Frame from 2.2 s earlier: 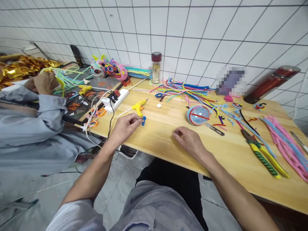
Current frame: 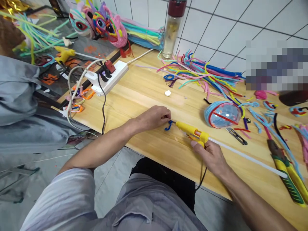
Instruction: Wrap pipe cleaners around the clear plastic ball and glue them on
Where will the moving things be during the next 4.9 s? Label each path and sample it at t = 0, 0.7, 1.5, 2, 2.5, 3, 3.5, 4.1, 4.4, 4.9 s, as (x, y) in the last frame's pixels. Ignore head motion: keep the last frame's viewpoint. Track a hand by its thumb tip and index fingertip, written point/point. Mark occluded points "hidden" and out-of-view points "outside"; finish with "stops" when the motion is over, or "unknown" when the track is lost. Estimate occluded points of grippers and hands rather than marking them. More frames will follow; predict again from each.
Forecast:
yellow hot glue gun: (192, 131) (187, 130) (187, 132) (186, 134) (184, 133) stops

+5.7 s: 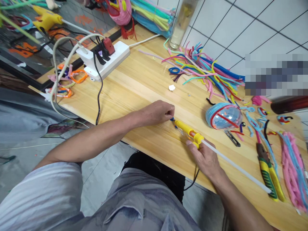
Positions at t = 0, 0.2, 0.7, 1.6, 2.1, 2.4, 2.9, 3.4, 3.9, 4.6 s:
yellow hot glue gun: (189, 132) (189, 132) (189, 132) (187, 133) (180, 137) (180, 137) (184, 135) (192, 133) (204, 138) (206, 140)
curled dark blue pipe cleaner: (173, 121) (173, 121) (173, 121) (172, 123) (171, 121) (171, 121) (175, 119) (175, 119) (179, 118) (179, 118)
small dark maroon pipe cleaner piece: hidden hidden hidden hidden hidden hidden (172, 96) (158, 86) (146, 78) (146, 78)
left hand: (167, 116)/(170, 119) (167, 115)/(170, 119) (168, 115)/(170, 118) (168, 115)/(170, 118) (168, 114)/(170, 118) (168, 115)/(170, 118) (169, 95)/(168, 98) (160, 76)/(161, 71) (188, 115)/(184, 109) (189, 119)/(184, 111)
right hand: (188, 140)/(186, 141) (188, 140)/(186, 140) (188, 140)/(186, 140) (186, 141)/(184, 137) (184, 146)/(180, 136) (185, 146)/(180, 136) (185, 146)/(183, 136) (193, 143)/(189, 135) (203, 147)/(200, 152) (204, 149)/(201, 151)

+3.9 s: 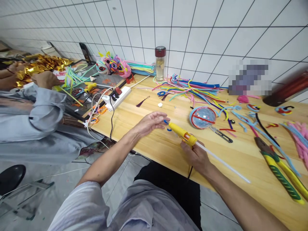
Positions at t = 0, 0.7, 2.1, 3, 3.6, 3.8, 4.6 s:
yellow hot glue gun: (183, 134) (184, 135) (132, 110) (132, 111) (137, 100) stops
curled dark blue pipe cleaner: (167, 124) (167, 124) (109, 125) (118, 131) (163, 118) (189, 132) (191, 155)
left hand: (163, 119)/(165, 116) (165, 121)/(165, 118) (94, 123)/(97, 120) (104, 125)/(108, 124) (159, 113)/(157, 110) (196, 131)/(190, 126) (197, 160)/(196, 156)
right hand: (182, 141)/(184, 147) (183, 142)/(184, 146) (135, 112)/(137, 107) (136, 112)/(139, 109) (157, 121)/(158, 118) (191, 139)/(195, 147) (206, 135)/(208, 142)

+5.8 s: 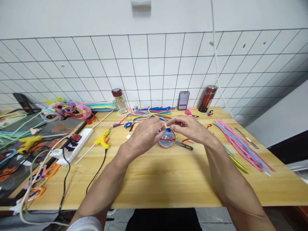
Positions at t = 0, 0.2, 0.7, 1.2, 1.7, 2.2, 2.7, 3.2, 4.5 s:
curled dark blue pipe cleaner: (168, 130) (166, 128) (167, 129) (166, 128) (165, 130) (165, 128) (165, 128) (165, 126) (165, 123)
right hand: (170, 128)/(167, 129) (169, 128)/(166, 129) (170, 128)/(168, 130) (168, 125)/(167, 131) (166, 130)/(164, 130) (167, 125)/(165, 125) (167, 129)/(166, 131) (167, 126)/(166, 127) (165, 122)/(165, 122)

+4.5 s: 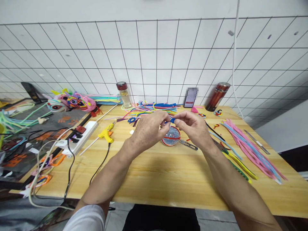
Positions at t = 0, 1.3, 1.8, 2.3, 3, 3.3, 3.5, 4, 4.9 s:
left hand: (167, 123)/(168, 124) (168, 123)/(169, 125) (174, 119)/(172, 118) (176, 122)/(172, 120) (179, 121)/(173, 120) (181, 124)/(174, 121) (183, 124)/(174, 121) (178, 119)/(173, 122) (173, 126)/(172, 131)
right hand: (173, 120)/(173, 120) (175, 120)/(174, 119) (176, 118)/(179, 118) (175, 119)/(178, 118) (175, 119)/(178, 119) (176, 119)/(178, 119) (176, 119)/(178, 119) (175, 118)/(177, 118) (177, 126)/(173, 125)

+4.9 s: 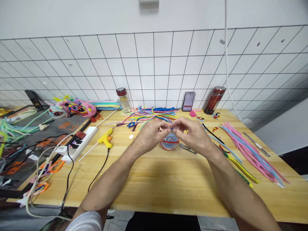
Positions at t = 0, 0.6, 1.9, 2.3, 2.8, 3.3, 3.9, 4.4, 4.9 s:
curled dark blue pipe cleaner: (171, 130) (171, 125) (169, 120) (170, 120) (169, 120) (169, 121) (166, 117) (167, 119) (171, 124)
left hand: (170, 130)/(170, 135) (172, 129)/(171, 125) (171, 118)/(165, 120) (171, 121)/(166, 122) (170, 120)/(166, 123) (171, 121)/(165, 123) (168, 118)/(163, 120) (169, 120)/(163, 121) (172, 125)/(167, 125)
right hand: (174, 130)/(171, 129) (171, 125)/(173, 123) (170, 120)/(170, 125) (172, 122)/(175, 123) (171, 121)/(175, 123) (171, 121)/(173, 123) (173, 122)/(173, 116) (174, 123)/(175, 125) (172, 123)/(173, 119)

